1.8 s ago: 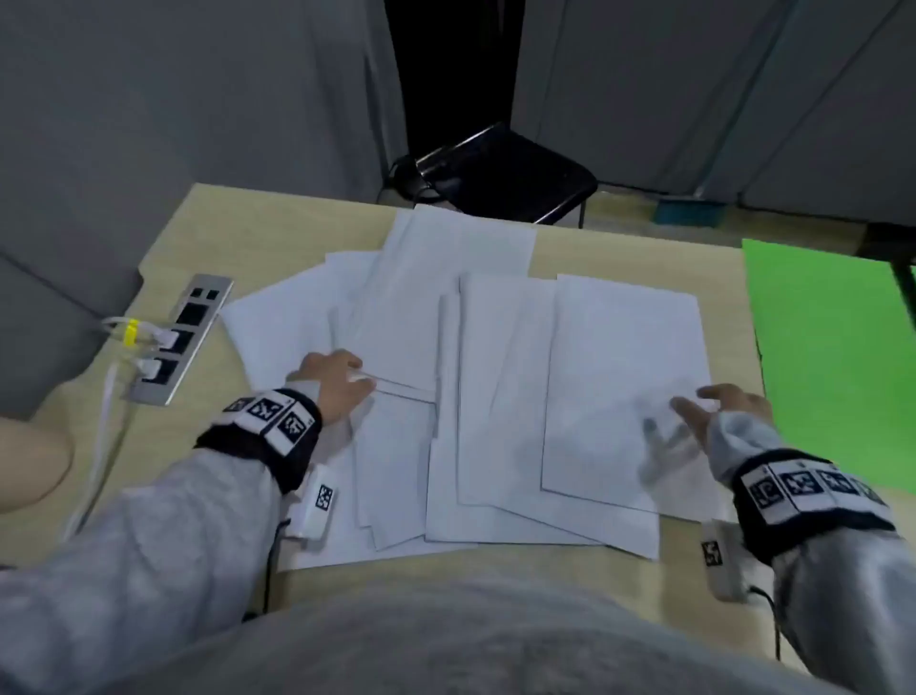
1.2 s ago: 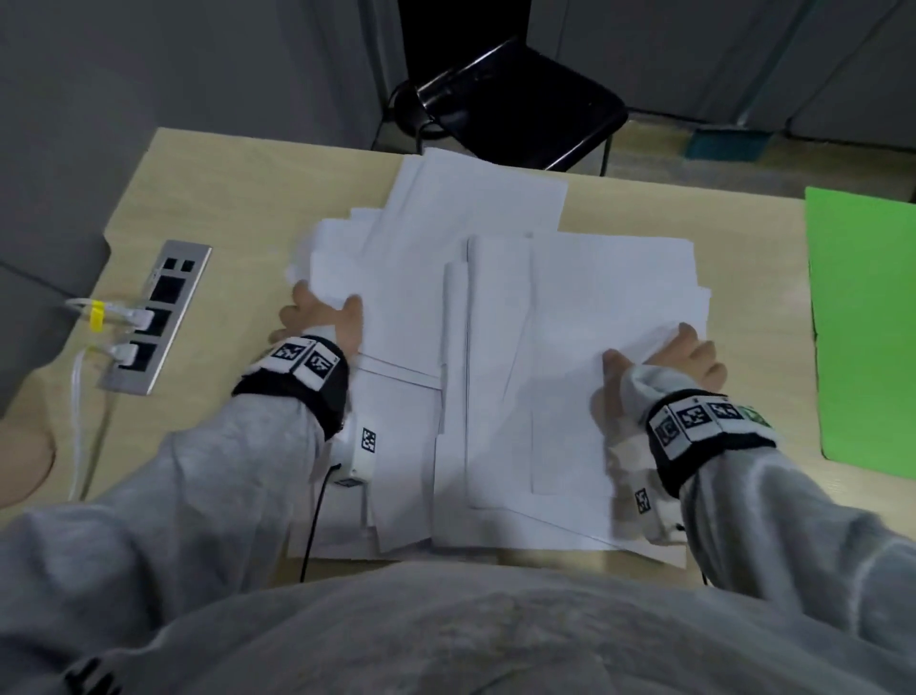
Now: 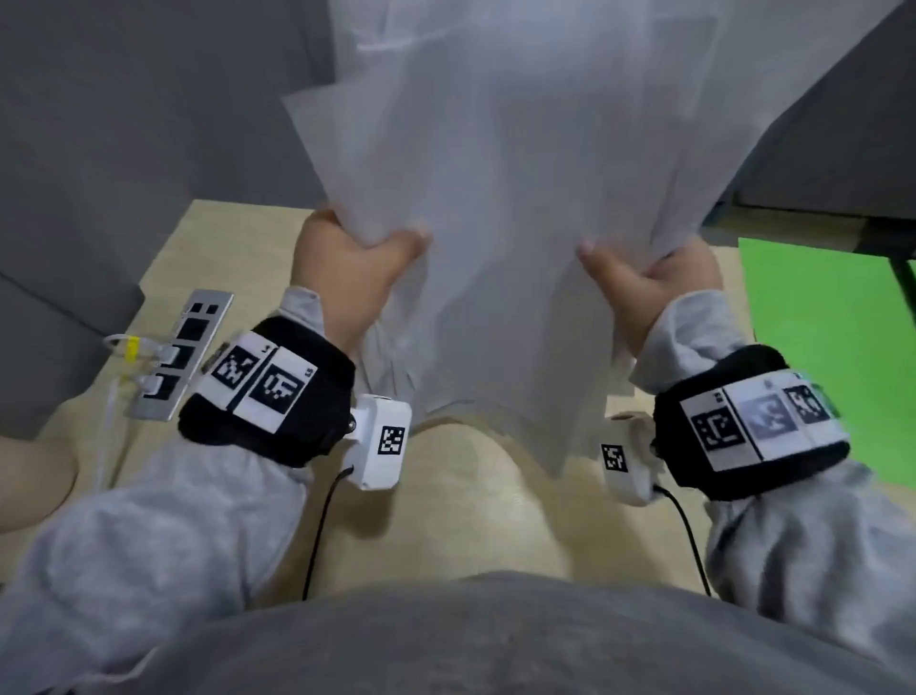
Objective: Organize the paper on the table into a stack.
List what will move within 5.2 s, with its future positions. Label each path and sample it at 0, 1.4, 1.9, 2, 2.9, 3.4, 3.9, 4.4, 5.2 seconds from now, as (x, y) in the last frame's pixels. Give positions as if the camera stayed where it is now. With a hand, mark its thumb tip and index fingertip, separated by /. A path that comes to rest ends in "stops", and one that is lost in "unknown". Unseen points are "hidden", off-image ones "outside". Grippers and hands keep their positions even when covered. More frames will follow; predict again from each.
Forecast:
stack of white paper: (515, 215) (492, 288) (504, 302) (504, 305) (500, 280) (491, 278) (493, 258) (484, 297) (482, 307)
left hand: (430, 224)/(414, 201) (430, 291)/(408, 273) (410, 280)/(415, 258) (409, 284)/(417, 259) (417, 238)/(417, 243) (404, 246)/(390, 240) (400, 273)/(383, 233) (420, 291)/(365, 237) (377, 271)/(325, 194)
right hand: (582, 236)/(602, 226) (561, 285)/(582, 249) (642, 176)/(661, 116) (645, 149)/(668, 91) (601, 219)/(640, 175) (597, 235)/(631, 183) (593, 235)/(619, 199) (567, 246)/(584, 209) (570, 277)/(574, 285)

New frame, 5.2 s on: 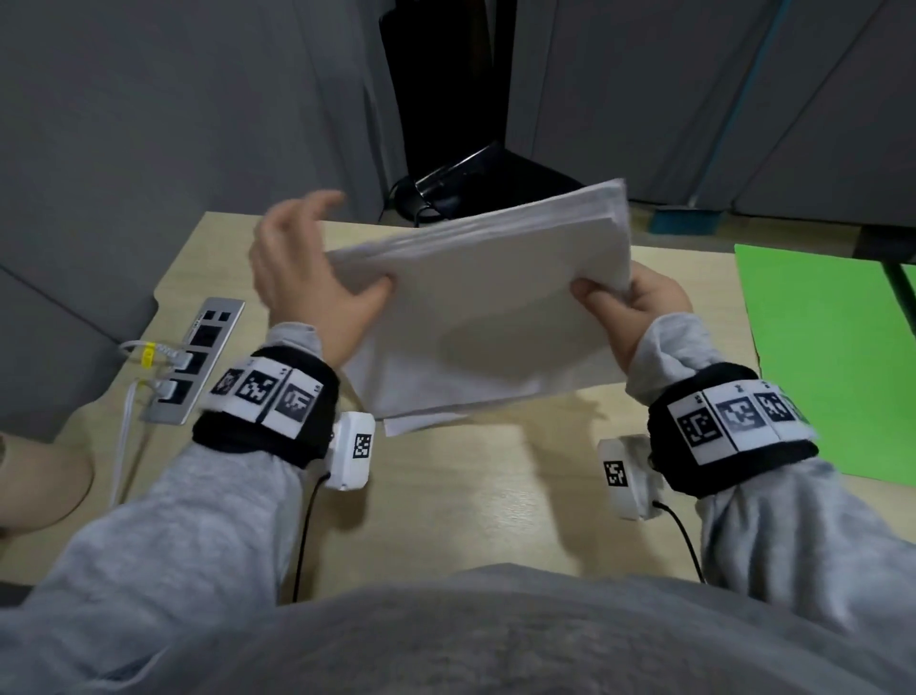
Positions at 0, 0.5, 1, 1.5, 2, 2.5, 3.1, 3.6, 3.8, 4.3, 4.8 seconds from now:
stack of white paper: (490, 308) (490, 241) (491, 299) (483, 333) (483, 335) (480, 316) (514, 245) (501, 305) (501, 286) (496, 259) (470, 313)
left hand: (390, 275)/(341, 203) (340, 271)/(339, 242) (345, 301)/(337, 276) (351, 310)/(336, 284) (366, 337)/(358, 325) (416, 273)/(455, 245) (395, 199)/(342, 146) (428, 257)/(413, 232) (425, 271)/(428, 282) (419, 255)/(418, 249) (407, 272)/(428, 280)
right hand: (573, 279)/(577, 286) (607, 276)/(607, 268) (624, 306)/(639, 289) (605, 316)/(638, 293) (590, 343)/(622, 314) (507, 312)/(520, 234) (619, 238)/(623, 231) (577, 273)/(583, 258) (565, 285)/(565, 286) (572, 260)/(592, 230) (567, 271)/(621, 174)

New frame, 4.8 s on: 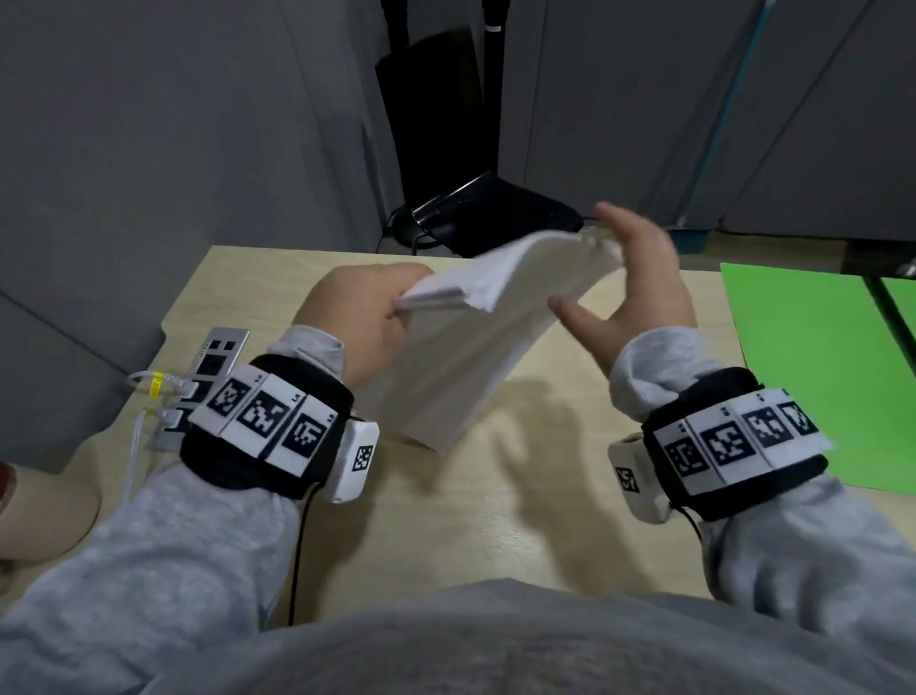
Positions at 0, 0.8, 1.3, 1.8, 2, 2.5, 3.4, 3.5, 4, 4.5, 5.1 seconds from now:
stack of white paper: (465, 337) (503, 291) (492, 292) (493, 330) (486, 349) (483, 355) (500, 276) (504, 277) (486, 311) (480, 314) (470, 369)
left hand: (406, 300)/(426, 307) (354, 285)/(356, 275) (354, 290)/(351, 280) (358, 328)/(354, 309) (366, 350)/(356, 325) (360, 345)/(355, 327) (387, 231)/(361, 217) (405, 241)/(358, 211) (424, 291)/(422, 283) (426, 338)/(414, 339) (400, 326)/(419, 334)
right hand: (555, 296)/(600, 207) (611, 294)/(614, 283) (611, 309)/(615, 297) (619, 334)/(626, 320) (596, 356)/(601, 335) (591, 364)/(626, 336) (584, 253)/(582, 256) (588, 258)/(585, 258) (556, 298)/(562, 271) (543, 307)/(573, 265) (534, 317)/(531, 327)

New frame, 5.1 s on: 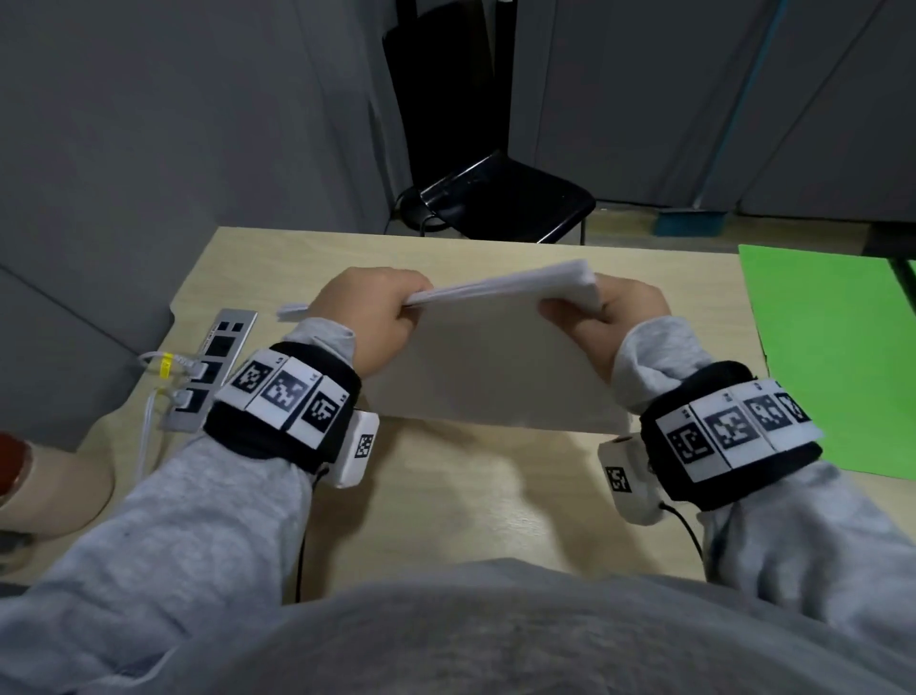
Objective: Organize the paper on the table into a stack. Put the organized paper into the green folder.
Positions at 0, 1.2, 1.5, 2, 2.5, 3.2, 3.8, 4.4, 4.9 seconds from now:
stack of white paper: (479, 351) (492, 320) (492, 326) (478, 352) (479, 263) (472, 293) (502, 323) (589, 352) (580, 352)
green folder: (836, 355) (836, 355) (836, 355) (836, 355) (836, 355) (836, 355) (836, 355) (904, 360) (779, 370)
left hand: (407, 307)/(427, 315) (385, 328)/(372, 319) (395, 356)/(373, 339) (446, 326)/(487, 295) (376, 252)/(383, 248) (420, 333)/(413, 331) (449, 363)/(452, 355) (561, 387)/(552, 384) (554, 383)/(541, 379)
right hand: (546, 298)/(542, 307) (597, 333)/(604, 313) (597, 337)/(606, 322) (548, 308)/(529, 293) (582, 244)/(604, 218) (533, 314)/(535, 313) (595, 362)/(596, 381) (746, 421)/(796, 397) (752, 430)/(783, 402)

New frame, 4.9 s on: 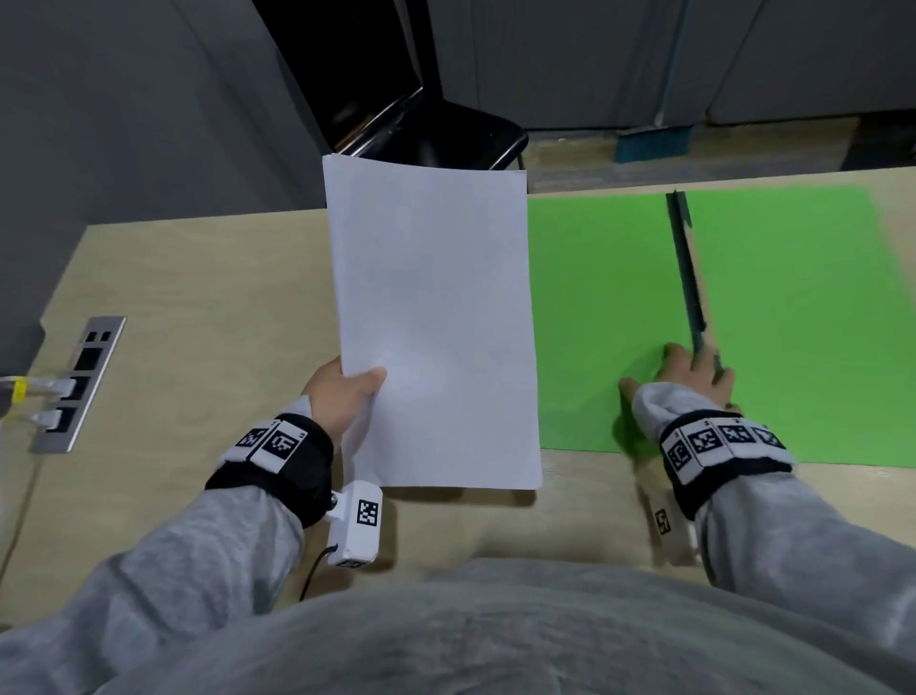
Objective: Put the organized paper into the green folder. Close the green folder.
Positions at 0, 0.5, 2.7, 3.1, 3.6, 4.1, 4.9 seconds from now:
stack of white paper: (437, 327) (434, 329) hidden (530, 343) (628, 452) hidden hidden
green folder: (651, 322) (578, 323) (415, 358) (389, 341) (540, 336) (516, 339) (196, 350)
left hand: (389, 370)/(388, 363) (379, 379)/(382, 364) (287, 383)/(267, 400) (301, 288)/(292, 310) (456, 344)/(464, 347) (445, 394)/(439, 382) (168, 403)/(170, 397)
right hand: (628, 389)/(666, 354) (514, 339)/(517, 354) unknown

